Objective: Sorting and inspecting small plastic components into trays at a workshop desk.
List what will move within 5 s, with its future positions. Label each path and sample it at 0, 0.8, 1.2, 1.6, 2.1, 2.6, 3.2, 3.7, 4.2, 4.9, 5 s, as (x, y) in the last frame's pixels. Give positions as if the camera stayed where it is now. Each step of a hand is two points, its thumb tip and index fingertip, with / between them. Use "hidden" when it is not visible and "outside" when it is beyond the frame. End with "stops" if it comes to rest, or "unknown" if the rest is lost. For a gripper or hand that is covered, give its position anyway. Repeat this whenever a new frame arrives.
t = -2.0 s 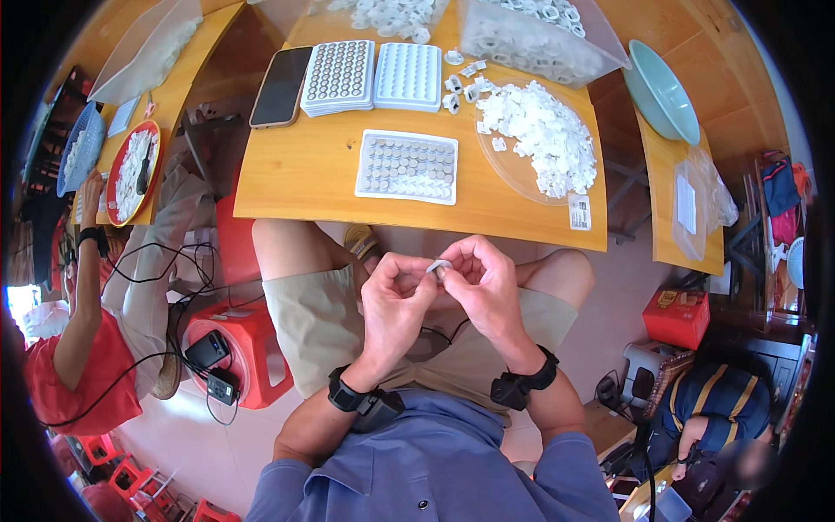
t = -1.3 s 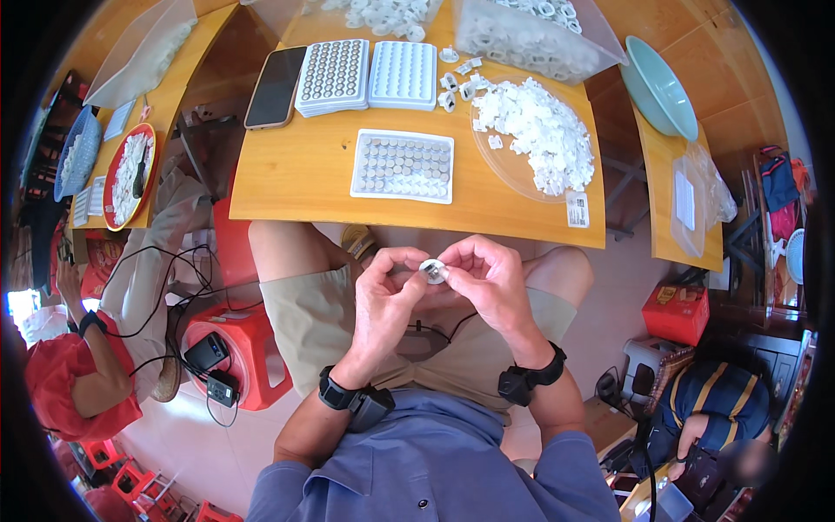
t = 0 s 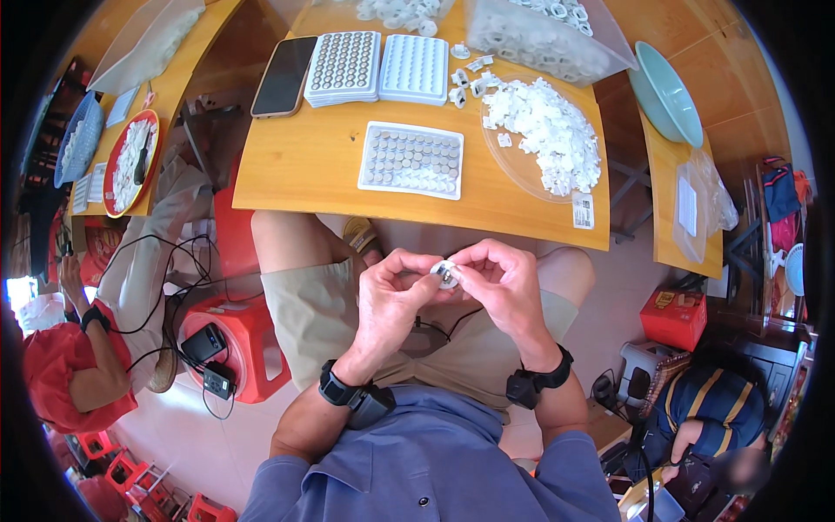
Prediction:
round white plastic LED module: (445, 274) (442, 269) (444, 271) (443, 277) (432, 268) (424, 258) (433, 257) (433, 263) stops
small white plastic battery cover: hidden hidden hidden hidden hidden (512, 151) (452, 245) (441, 260) (438, 268) stops
left hand: (435, 276)/(438, 262) (431, 271)/(437, 256) (419, 260)/(440, 255) (423, 272)/(437, 261) (411, 268)/(427, 246) (403, 259)/(419, 238) (410, 257)/(429, 237) (413, 261)/(432, 243) stops
right hand: (459, 267)/(453, 263) (457, 264)/(451, 260) (461, 263)/(455, 259) (454, 266)/(449, 262) (512, 148)/(509, 139) (513, 157)/(515, 148) (458, 250)/(457, 245) (455, 262)/(449, 254) (449, 264)/(444, 257) stops

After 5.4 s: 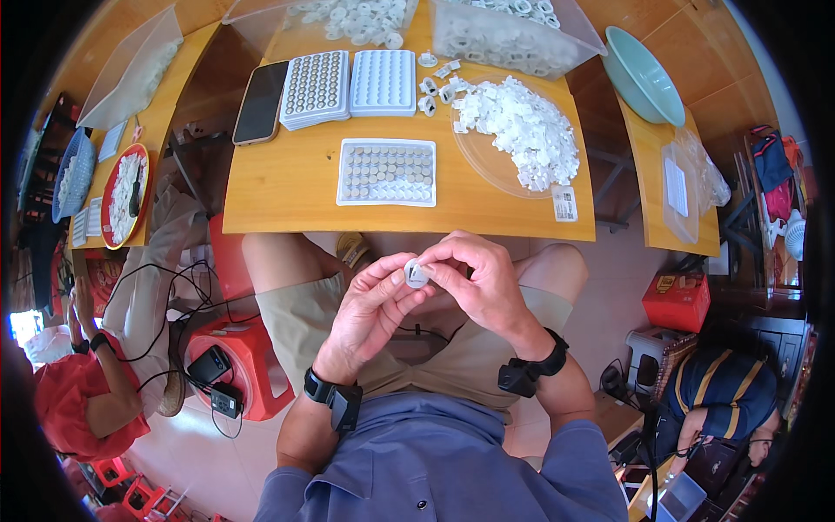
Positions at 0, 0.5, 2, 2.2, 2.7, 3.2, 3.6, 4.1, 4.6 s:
left hand: (395, 272)/(413, 256) (399, 273)/(414, 256) (409, 277)/(410, 260) (408, 279)/(412, 265) (413, 278)/(415, 263) (410, 276)/(408, 261) stops

